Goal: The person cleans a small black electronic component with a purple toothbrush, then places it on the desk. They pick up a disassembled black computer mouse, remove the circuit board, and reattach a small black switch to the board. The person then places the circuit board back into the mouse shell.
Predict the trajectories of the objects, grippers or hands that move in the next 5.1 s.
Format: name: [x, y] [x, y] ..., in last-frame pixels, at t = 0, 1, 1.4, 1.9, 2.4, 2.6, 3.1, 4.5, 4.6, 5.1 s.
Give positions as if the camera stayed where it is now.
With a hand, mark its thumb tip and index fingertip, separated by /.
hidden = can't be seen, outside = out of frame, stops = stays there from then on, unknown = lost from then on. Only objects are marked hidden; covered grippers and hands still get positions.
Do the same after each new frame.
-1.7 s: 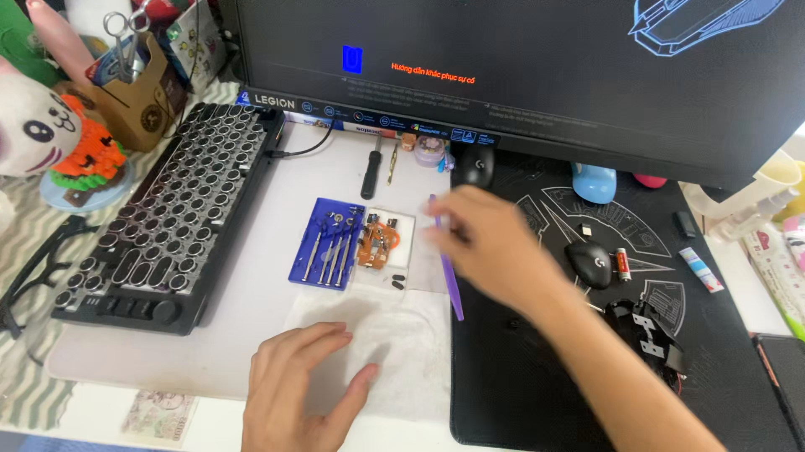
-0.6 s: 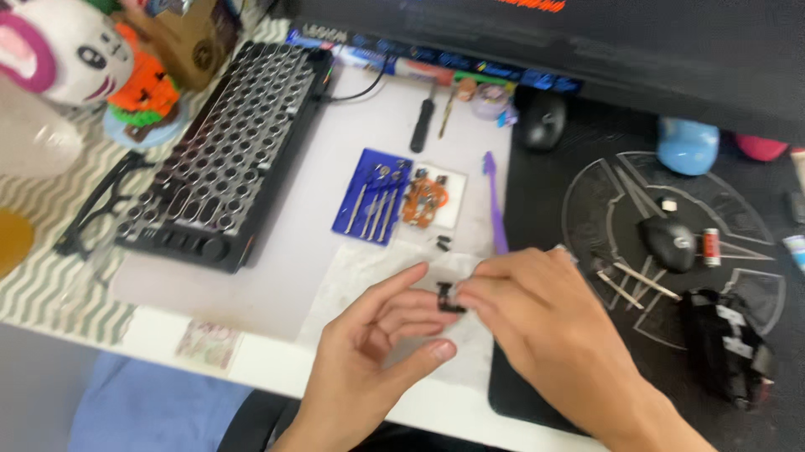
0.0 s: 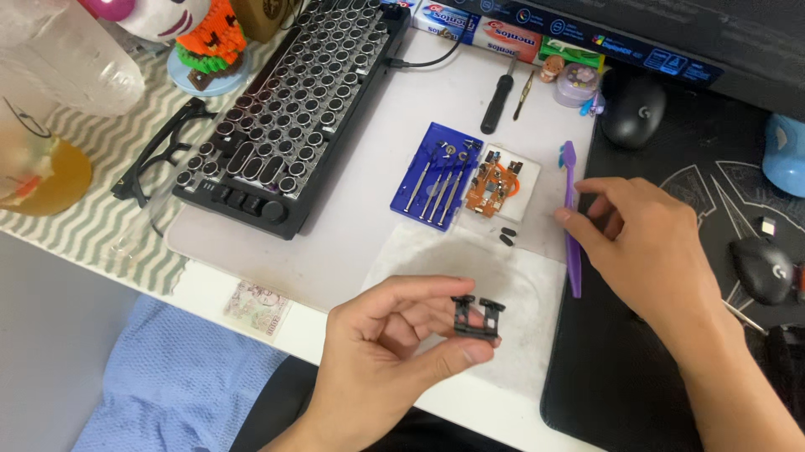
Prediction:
purple toothbrush: [571, 220] [591, 374] [603, 331] [562, 316] [561, 318] [559, 315] [549, 328] [705, 249] [694, 248] [706, 247]
black plastic button bracket: [477, 319] [493, 347] [472, 312] [460, 300] [470, 306] [468, 309] [470, 314] [527, 187] [520, 179] [510, 180]
left hand: [488, 359]/[472, 288] [505, 394]/[485, 333] [481, 337]/[469, 311] [473, 318]/[455, 308] [480, 332]/[468, 294] [470, 330]/[470, 296] [465, 345]/[472, 304] [517, 183]/[521, 180] [507, 171]/[516, 168] [538, 190]/[550, 182]
right hand: [566, 216]/[576, 193] [599, 370]/[604, 367] [609, 335]/[609, 333] [559, 322]/[557, 321] [569, 320]/[563, 323] [561, 319]/[558, 318] [556, 342]/[544, 335] [652, 257]/[659, 260] [650, 258]/[643, 260] [648, 248]/[645, 255]

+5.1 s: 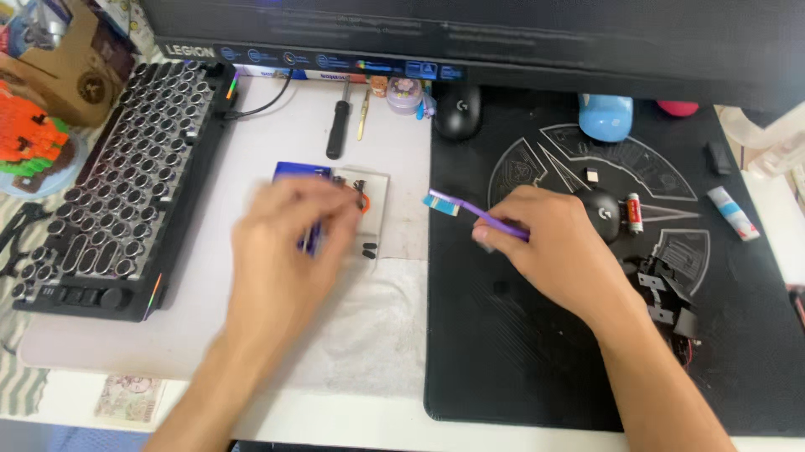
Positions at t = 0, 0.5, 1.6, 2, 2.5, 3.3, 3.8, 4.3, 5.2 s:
purple toothbrush: [498, 225] [407, 258] [383, 322] [389, 319] [381, 314] [392, 297] [387, 301] [394, 314] [395, 307]
clear plastic sensor lens: [484, 242] [372, 290] [312, 308] [310, 303] [310, 300] [331, 315] [336, 319] [326, 314] [331, 322]
left hand: [350, 213]/[360, 203] [381, 323]/[362, 274] [333, 337]/[315, 291] [326, 329]/[307, 290] [327, 325]/[305, 287] [344, 339]/[332, 303] [347, 346]/[335, 310] [344, 344]/[330, 306] [349, 348]/[338, 310]
right hand: [480, 232]/[484, 237] [395, 284]/[387, 269] [384, 309]/[385, 324] [391, 302]/[392, 319] [379, 301]/[380, 316] [393, 285]/[397, 299] [389, 294]/[388, 306] [397, 302]/[398, 311] [394, 298]/[398, 307]

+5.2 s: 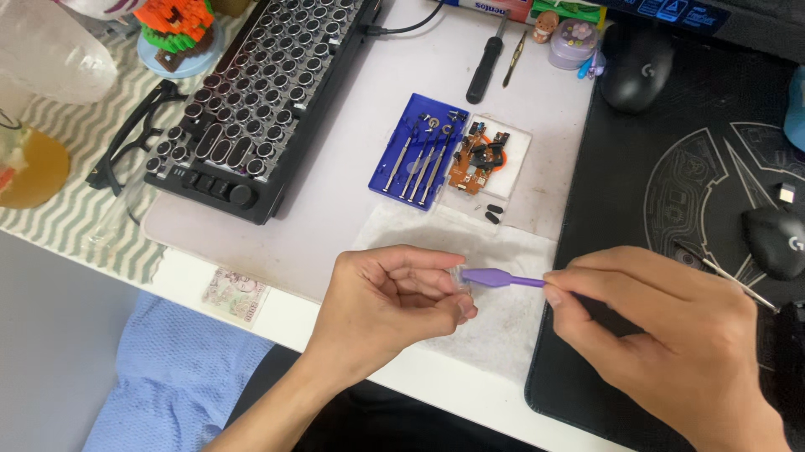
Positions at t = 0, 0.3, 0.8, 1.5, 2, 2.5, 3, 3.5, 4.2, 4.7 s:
purple toothbrush: [551, 284] [543, 285] [544, 284] [547, 303] [551, 281] [555, 288] [549, 286] [545, 279] [549, 278] [536, 290]
left hand: [473, 311]/[468, 267] [474, 316]/[468, 266] [475, 315]/[468, 268] [492, 298]/[498, 253] [464, 297]/[462, 256] [468, 302]/[470, 259] [466, 291]/[466, 252] stops
right hand: [552, 273]/[554, 285] [544, 279]/[546, 287] [545, 280]/[543, 285] [499, 297]/[506, 314] [553, 290]/[538, 276] [566, 282]/[559, 290] [558, 280]/[552, 289] [555, 270]/[551, 287] [562, 269]/[553, 282] [541, 286]/[537, 295]

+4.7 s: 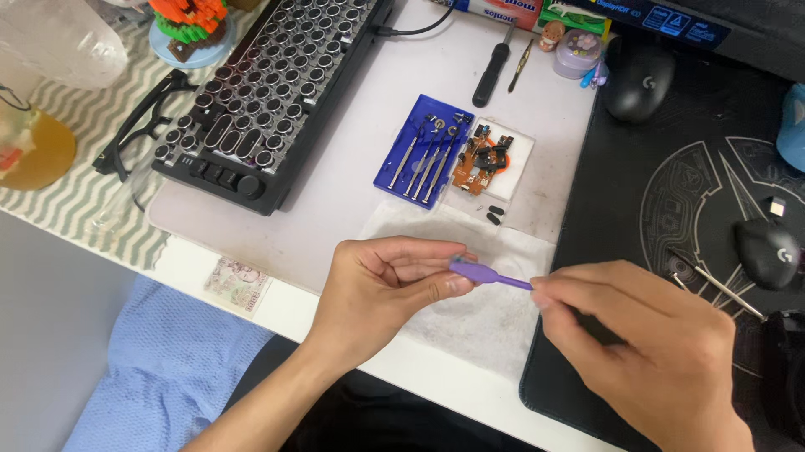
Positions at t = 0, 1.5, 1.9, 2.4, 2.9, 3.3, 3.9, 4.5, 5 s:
purple toothbrush: [538, 288] [548, 290] [534, 290] [535, 296] [533, 290] [630, 240] [765, 280] [607, 289] [561, 291]
clear plastic sensor lens: [460, 262] [451, 260] [457, 266] [456, 272] [451, 270] [465, 184] [466, 180] stops
small black plastic button: hidden hidden hidden hidden hidden hidden [641, 295] [552, 293] [485, 291]
left hand: [465, 288]/[466, 251] [455, 281]/[453, 248] [463, 293]/[464, 255] [466, 297]/[467, 262] [480, 293]/[486, 254] [463, 196]/[474, 160] [472, 184]/[502, 138] [536, 339]/[539, 289] [481, 306]/[485, 287]
right hand: [544, 283]/[539, 292] [558, 283]/[550, 298] [536, 289]/[532, 295] [540, 305]/[534, 299] [535, 301]/[527, 293] [638, 238]/[629, 246] [775, 307]/[775, 286] [578, 303]/[573, 300] [520, 328]/[532, 293]

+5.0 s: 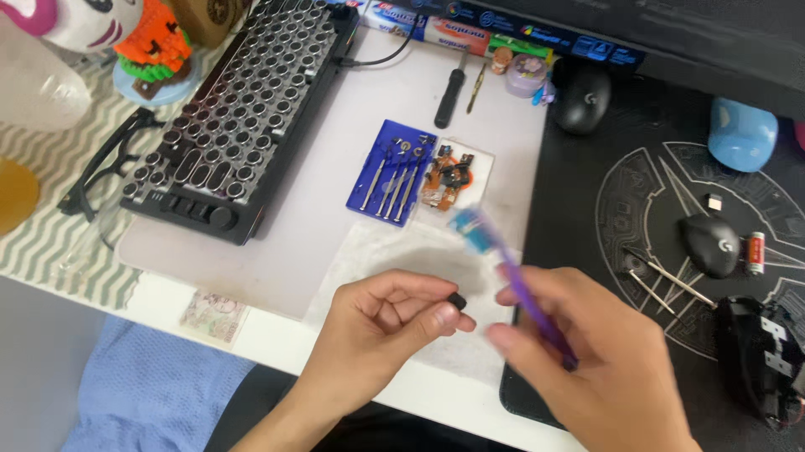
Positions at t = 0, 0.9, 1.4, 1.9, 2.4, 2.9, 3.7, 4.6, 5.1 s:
purple toothbrush: [523, 295] [496, 318] [517, 312] [543, 319] [533, 319] [533, 326] [611, 176] stops
small black plastic button: [457, 301] [429, 291] [432, 288] [436, 303] [440, 326] [437, 328] [434, 321] [435, 325] [425, 301]
left hand: [452, 316]/[454, 298] [449, 316]/[453, 298] [431, 305]/[431, 279] [445, 317]/[442, 295] [451, 338]/[462, 309] [442, 344]/[460, 317] [456, 345]/[448, 321] [458, 344]/[448, 327] [440, 318]/[450, 292]
right hand: [490, 333]/[498, 299] [502, 323]/[495, 324] [523, 313]/[523, 315] [550, 319]/[546, 323] [528, 320]/[519, 315] [532, 329]/[512, 323] [613, 187]/[607, 157] [560, 292]/[548, 239] [536, 295]/[525, 233]

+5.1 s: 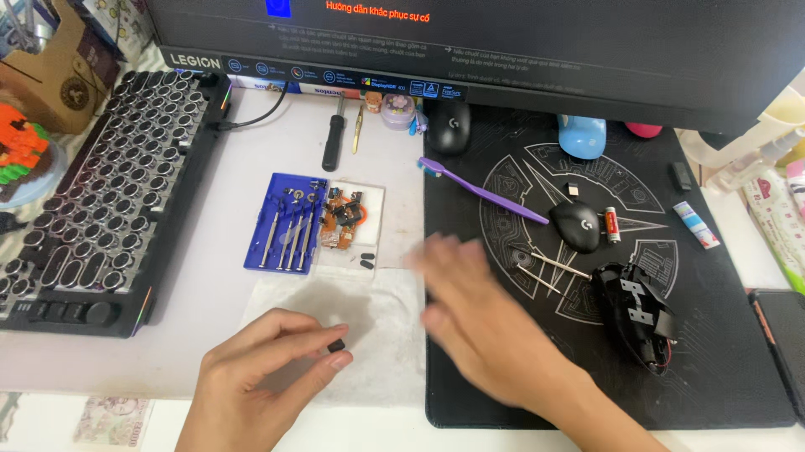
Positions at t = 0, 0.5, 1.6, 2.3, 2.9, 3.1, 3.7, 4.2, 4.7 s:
small black plastic button: [336, 345] [367, 362] [368, 225] stops
USB receiver dongle: [572, 190] [572, 190] [572, 190] [572, 190] [572, 190] [572, 190] [484, 242] [371, 361] [337, 349]
cotton swab stick: [538, 279] [538, 279] hidden [526, 259] [537, 294] stops
left hand: [345, 360]/[349, 333] [368, 367]/[357, 364] [351, 361]/[343, 348] [348, 340]/[344, 337] [348, 343]/[347, 345] [347, 344]/[347, 342] [354, 352]/[353, 340] [371, 377]/[359, 342] [334, 354]/[329, 335]
right hand: [429, 314]/[409, 260] [360, 384]/[362, 357] [425, 223]/[413, 205] [540, 265]/[530, 261] [615, 222]/[592, 213] [605, 186]/[599, 176] [491, 249]/[493, 251] [380, 357]/[371, 378] [390, 332]/[371, 340]

